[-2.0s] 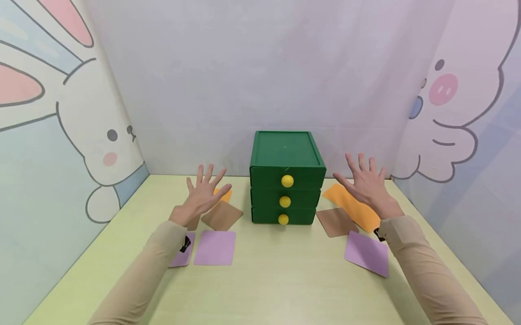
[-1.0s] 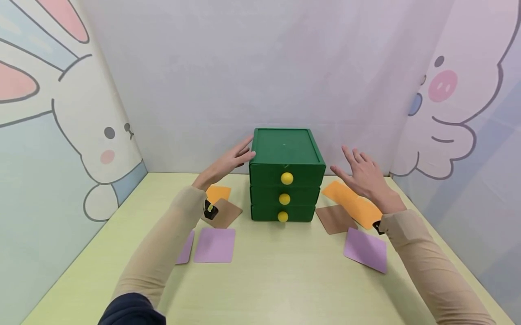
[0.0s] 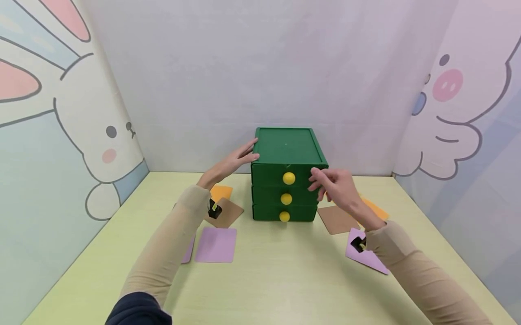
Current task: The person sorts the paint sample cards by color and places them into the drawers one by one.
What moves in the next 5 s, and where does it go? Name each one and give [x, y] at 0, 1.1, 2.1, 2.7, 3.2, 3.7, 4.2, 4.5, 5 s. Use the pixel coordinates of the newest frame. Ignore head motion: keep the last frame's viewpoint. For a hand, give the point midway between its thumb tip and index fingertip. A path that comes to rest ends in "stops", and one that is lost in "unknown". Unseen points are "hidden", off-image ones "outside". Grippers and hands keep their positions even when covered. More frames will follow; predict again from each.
green top drawer with yellow knob: [289, 175] [289, 176] [291, 186] [291, 189] [292, 195] [293, 199] [294, 204] stops
right hand: [312, 178] [285, 185] [286, 195] [288, 202] [290, 208] [290, 215] [290, 220] [291, 222] [294, 224]

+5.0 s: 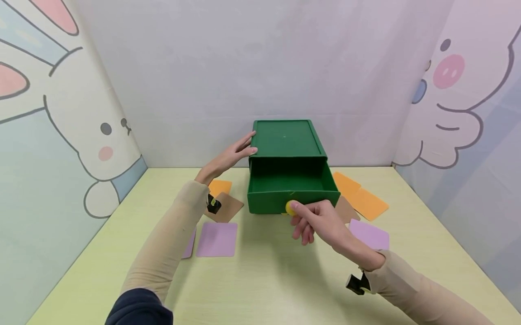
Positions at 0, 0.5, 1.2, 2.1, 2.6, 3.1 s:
purple paint sample card: [370, 238] [370, 238] [366, 239] [356, 207] [364, 181] [340, 167]
right hand: [293, 219] [348, 198] [364, 245] [355, 211] [364, 185] [341, 173]

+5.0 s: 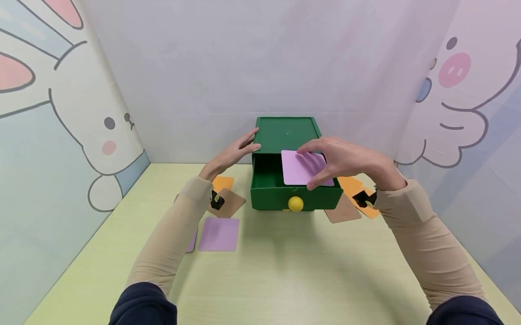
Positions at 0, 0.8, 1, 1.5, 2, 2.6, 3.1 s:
purple paint sample card: [306, 168] [296, 181] stops
right hand: [303, 172] [324, 133] [324, 136] unknown

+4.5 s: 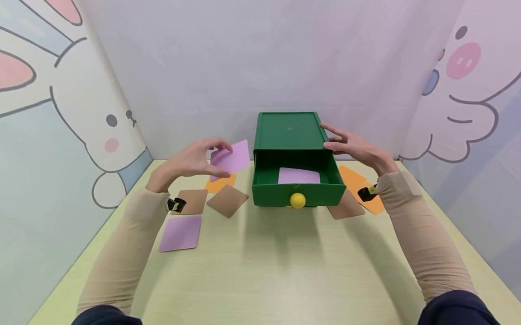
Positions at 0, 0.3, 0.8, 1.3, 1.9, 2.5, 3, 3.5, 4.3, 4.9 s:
purple paint sample card: [230, 160] [245, 155] [271, 157] [283, 163] [284, 164] [277, 177] stops
purple paint sample card: [181, 233] [181, 233] [181, 233] [181, 233] [181, 233] [181, 233] [181, 233] [181, 233] [197, 213] [218, 182]
left hand: [229, 165] [244, 160] [270, 161] [283, 165] [284, 169] [268, 160] [205, 201] [184, 233] [197, 215] [218, 184]

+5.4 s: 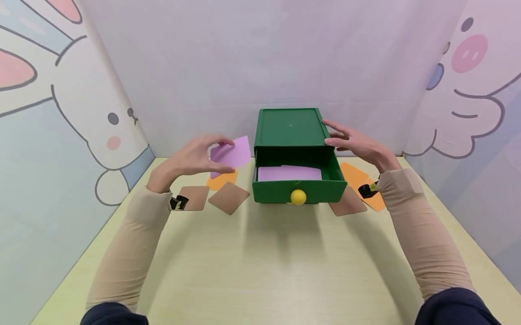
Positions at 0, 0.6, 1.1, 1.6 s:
purple paint sample card: [230, 156] [269, 149] [298, 155] [303, 163]
left hand: [232, 159] [270, 151] [302, 158] [307, 165]

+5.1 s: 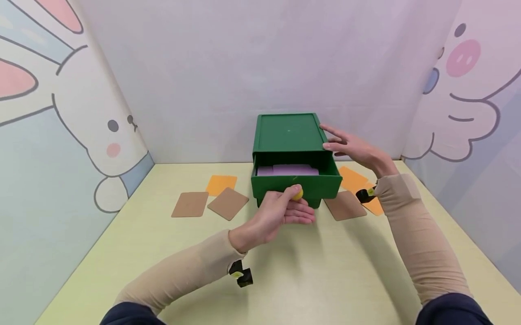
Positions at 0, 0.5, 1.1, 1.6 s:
green top drawer with yellow knob: [296, 186] [294, 179] [293, 169] [292, 163]
left hand: [307, 198] [305, 189] [302, 176] [301, 169]

